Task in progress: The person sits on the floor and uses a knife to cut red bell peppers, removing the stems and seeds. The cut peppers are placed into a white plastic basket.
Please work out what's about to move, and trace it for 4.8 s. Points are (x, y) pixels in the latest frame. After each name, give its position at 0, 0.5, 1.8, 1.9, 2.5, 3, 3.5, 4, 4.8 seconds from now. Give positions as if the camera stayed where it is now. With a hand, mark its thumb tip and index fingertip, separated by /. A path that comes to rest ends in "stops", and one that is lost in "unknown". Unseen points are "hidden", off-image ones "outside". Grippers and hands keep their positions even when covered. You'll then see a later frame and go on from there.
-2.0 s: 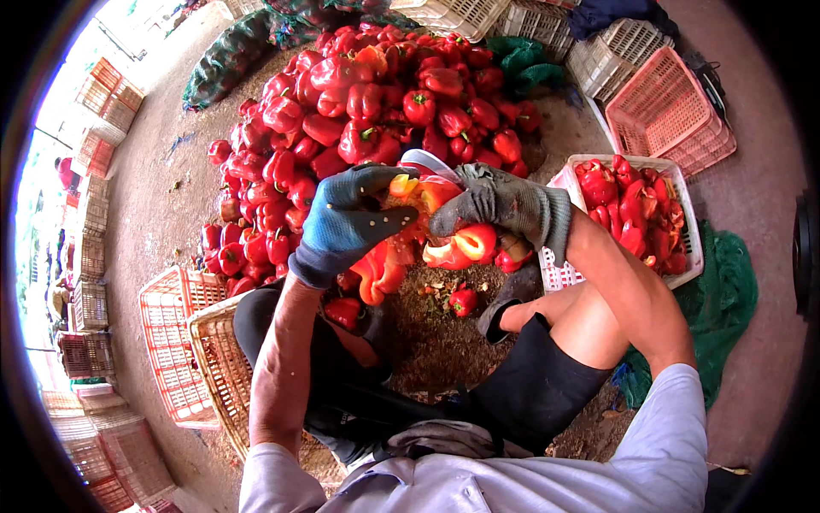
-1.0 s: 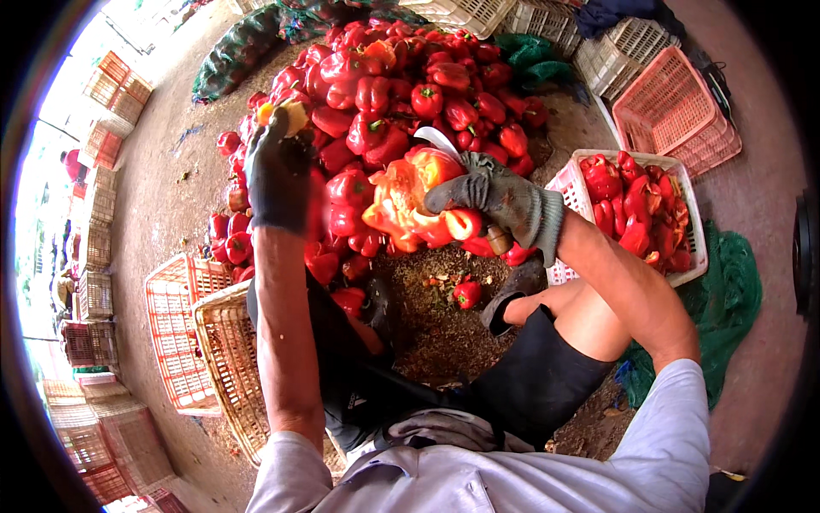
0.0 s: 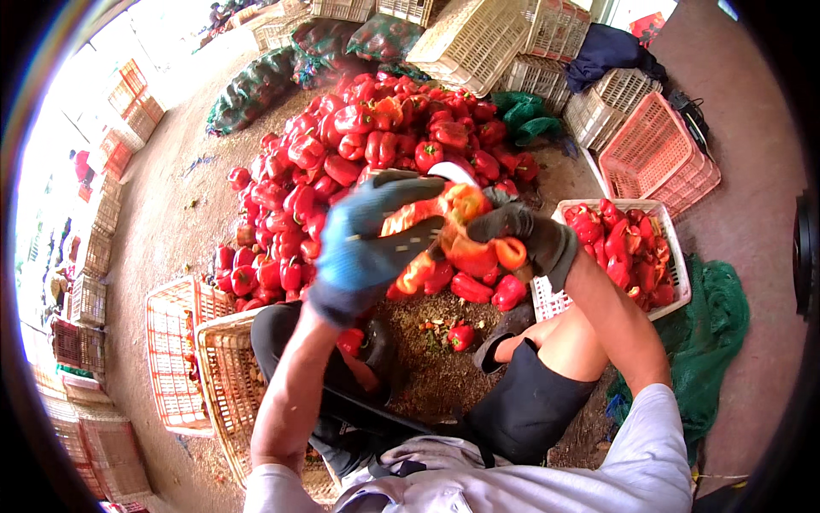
curved knife with wooden handle: (466, 181) (491, 232) (516, 161) (529, 163) (541, 198) (702, 264) (672, 278) (653, 277) (667, 281)
split red-orange bell pepper: (451, 233) (462, 238) (470, 194) (482, 197) (435, 206) (599, 189) (619, 266) stops
red bell pepper with long green stem: (509, 292) (509, 292) (509, 292) (509, 292) (509, 292) (509, 292) (509, 292) (509, 292) (513, 229)
left hand: (423, 232)/(425, 184) (458, 236)/(452, 176) (452, 257)/(455, 225) (440, 262)/(446, 242) (392, 213)/(390, 212) (580, 195)/(583, 180) (600, 261)/(609, 255) (471, 265)/(471, 254) (512, 245)/(503, 205)
right hand: (483, 229)/(450, 216) (462, 219)/(434, 220) (494, 207)/(485, 154) (505, 201)/(491, 151) (524, 225)/(512, 177) (683, 263)/(699, 254) (659, 279)/(665, 288) (638, 277)/(646, 285) (660, 283)/(661, 282)

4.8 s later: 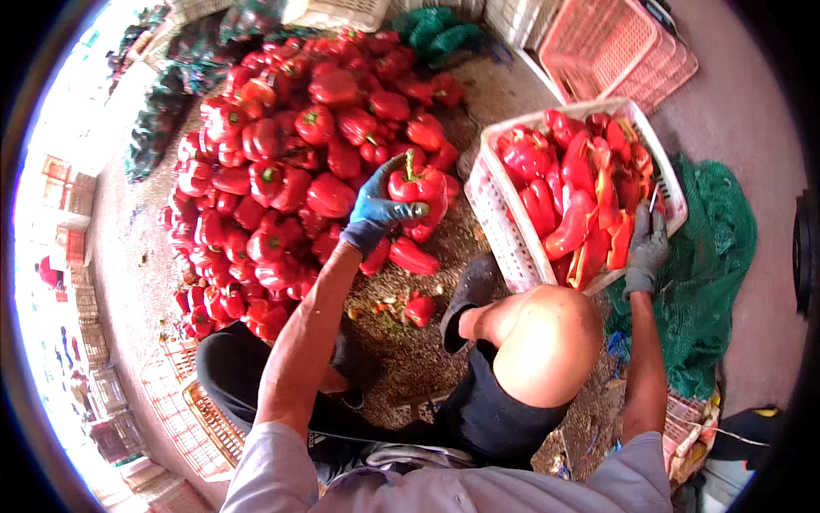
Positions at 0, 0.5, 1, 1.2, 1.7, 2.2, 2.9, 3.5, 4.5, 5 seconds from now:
curved knife with wooden handle: (652, 203) (296, 191) (255, 236) (237, 237) (263, 188) (276, 174) (293, 146) (285, 175) (303, 169) (714, 205)
red bell pepper with long green stem: (418, 192) (223, 202) (171, 210) (177, 211) (241, 257) (253, 251) (271, 232) (262, 257) (234, 237) (681, 205)
pepper core with green stem: hidden hidden hidden hidden hidden (234, 215) (243, 213) (218, 197) hidden hidden
left hand: (423, 212)/(405, 158) (244, 251)/(220, 139) (155, 209)/(161, 186) (151, 213)/(174, 183) (240, 239)/(244, 200) (225, 226)/(242, 192) (258, 241)/(229, 185) (228, 197)/(207, 167) (236, 297)/(205, 254) (560, 132)/(557, 81)
right hand: (643, 208)/(645, 202) (330, 233)/(338, 217) (254, 256)/(279, 251) (248, 260)/(261, 250) (240, 282)/(242, 149) (252, 259)/(245, 173) (265, 220)/(267, 160) (264, 240)/(271, 174) (257, 323)/(246, 219) (687, 199)/(712, 177)

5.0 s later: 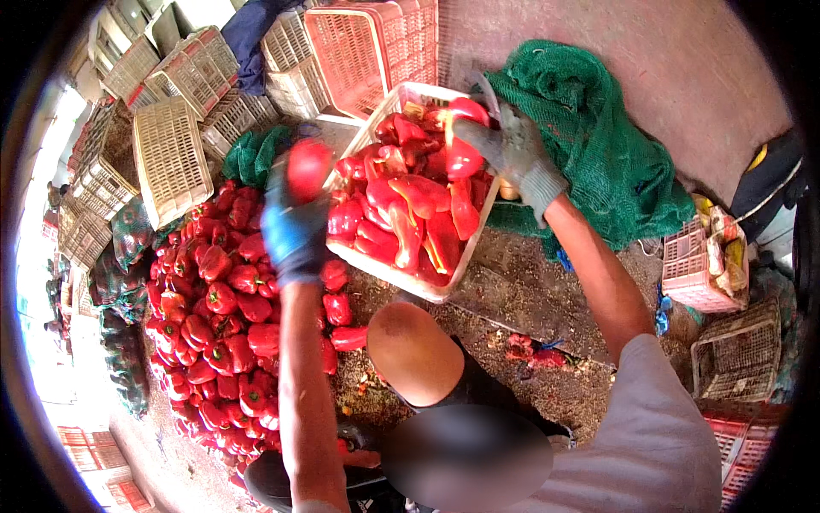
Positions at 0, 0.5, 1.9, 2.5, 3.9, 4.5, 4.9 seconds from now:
curved knife with wooden handle: (492, 105) (494, 126) (387, 204) (216, 329) (208, 328) (211, 333) (206, 317)
red bell pepper with long green stem: (464, 139) (447, 164) hidden hidden hidden hidden hidden
elongated red bell pepper: (348, 339) (348, 339) (264, 327) (201, 345) (200, 390) (193, 381) (190, 359)
left hand: (330, 191)/(301, 161) (381, 239)/(375, 218) (271, 323)/(266, 317) (223, 338)/(217, 339) (187, 383)/(197, 348) (269, 363)/(260, 349) (262, 352)/(254, 347)
right hand: (457, 133)/(476, 85) (466, 149)/(477, 133) (341, 173)/(344, 173) (217, 341)/(242, 332) (204, 368)/(199, 336) (212, 371)/(194, 334) (200, 356)/(183, 315)

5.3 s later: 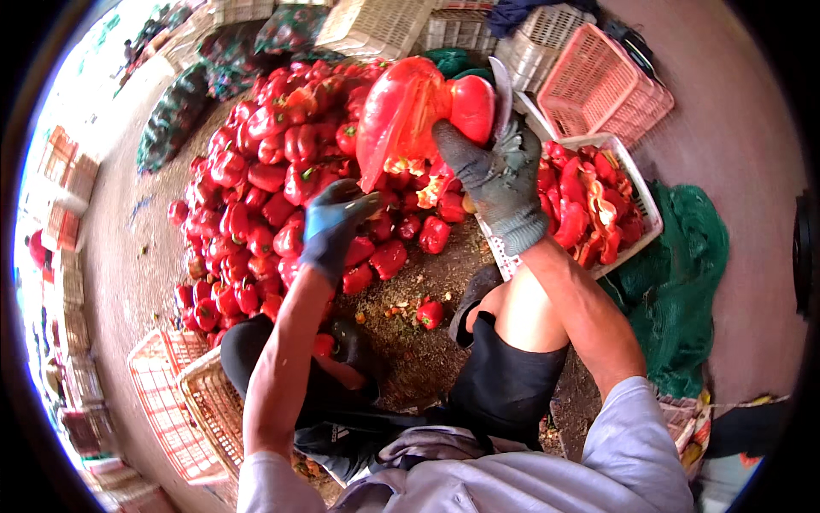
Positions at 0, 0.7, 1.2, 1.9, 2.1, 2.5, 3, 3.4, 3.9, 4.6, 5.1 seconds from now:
curved knife with wooden handle: (501, 113) (499, 148) (700, 209) (636, 199) (621, 197) hidden hidden hidden hidden (569, 313) (650, 331)
elongated red bell pepper: (420, 118) (455, 181) (703, 201) (642, 211) (620, 201) (620, 201) (620, 201) hidden hidden hidden hidden
white plastic basket of cut peppers: (577, 205) (577, 205) (577, 205) (577, 205) (577, 205) (559, 221) (570, 215) (579, 208) (586, 217) (611, 199) (574, 195)
left hand: (374, 198)/(368, 193) (387, 147)/(382, 120) (592, 102)/(592, 110) (374, 150)/(374, 151) (346, 180)/(347, 185) (431, 204)/(429, 203) (527, 250)/(502, 219) (518, 175)/(511, 163) (513, 193)/(490, 160) (449, 234)/(439, 219) (432, 325)/(441, 311)
right hand: (440, 134)/(478, 73) (472, 202)/(478, 129) (678, 194)/(685, 188) (635, 193)/(652, 191) (602, 206)/(622, 193) (639, 213)/(641, 205) (653, 221)/(656, 221) (649, 296)/(657, 302) (608, 332)/(608, 335) (593, 276)/(587, 283) (663, 292)/(646, 284)

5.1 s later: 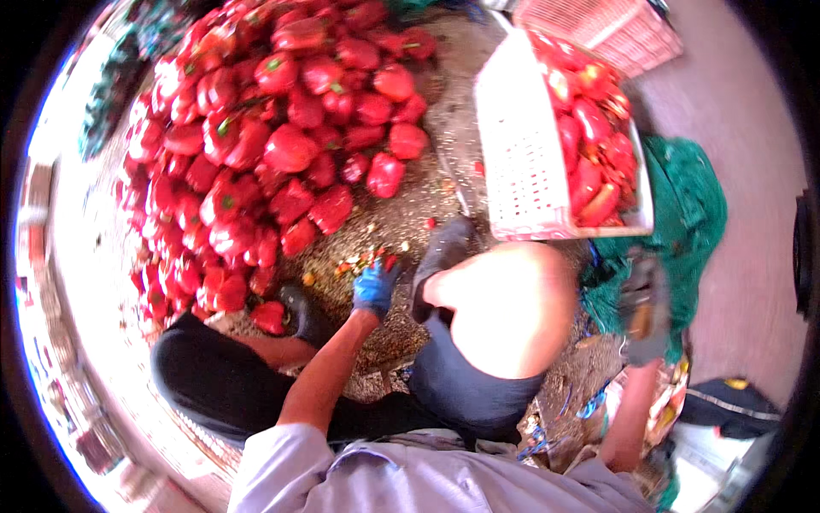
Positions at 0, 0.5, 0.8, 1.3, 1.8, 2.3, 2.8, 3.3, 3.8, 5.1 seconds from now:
curved knife with wooden handle: (641, 308) (481, 134) (385, 120) (289, 180) (222, 250) (231, 246) (248, 243) (256, 260) (243, 287) (248, 278)
small damaged red bell pepper: (388, 264) (341, 200) (271, 160) (159, 274) (138, 284) (145, 291) (169, 278) (183, 285) (163, 294) (171, 274)
left hand: (386, 278)/(395, 262) (353, 213)/(343, 187) (297, 184)/(294, 122) (231, 282)/(209, 174) (223, 271)/(186, 213) (235, 255)/(202, 207) (263, 255)/(200, 196) (192, 279)/(218, 197) (176, 291)/(186, 190) (178, 266)/(194, 212)
right hand: (660, 264)/(640, 250) (461, 71)/(436, 79) (361, 144)/(358, 163) (281, 232)/(272, 230) (222, 278)/(241, 286) (228, 265)/(255, 292) (244, 260)/(262, 286) (249, 283)/(263, 286) (232, 299)/(264, 324) (241, 301)/(258, 309)

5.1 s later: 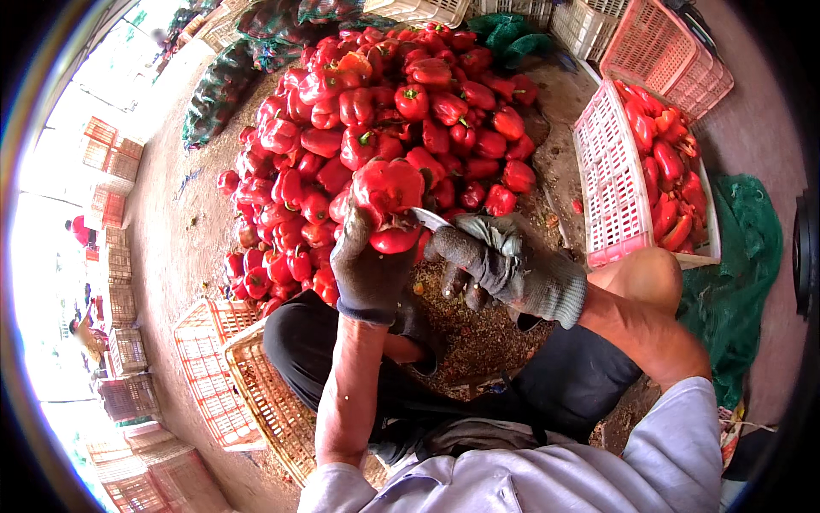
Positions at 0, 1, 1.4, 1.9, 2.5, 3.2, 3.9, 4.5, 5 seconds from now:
curved knife with wooden handle: (442, 227) (463, 263) (453, 261) (473, 235) (456, 204) (435, 241) (440, 190) (462, 201) (475, 194)
small damaged red bell pepper: (388, 201) (394, 187) (393, 189) (368, 189) (390, 209) (393, 221) (377, 219) (396, 242) (392, 240)
left hand: (370, 209)/(380, 178) (410, 208)/(372, 166) (394, 204)/(375, 166) (381, 211)/(354, 176) (366, 233)/(373, 165) (411, 248)/(359, 195) (386, 242)/(349, 201) (413, 263)/(385, 227) (407, 259)/(377, 227)
right hand: (438, 239)/(435, 258) (448, 223)/(421, 263) (442, 220)/(413, 263) (464, 192)/(433, 230) (456, 233)/(454, 236) (438, 255)/(453, 249) (467, 202)/(464, 181) (433, 242)/(431, 204) (457, 218)/(463, 209)

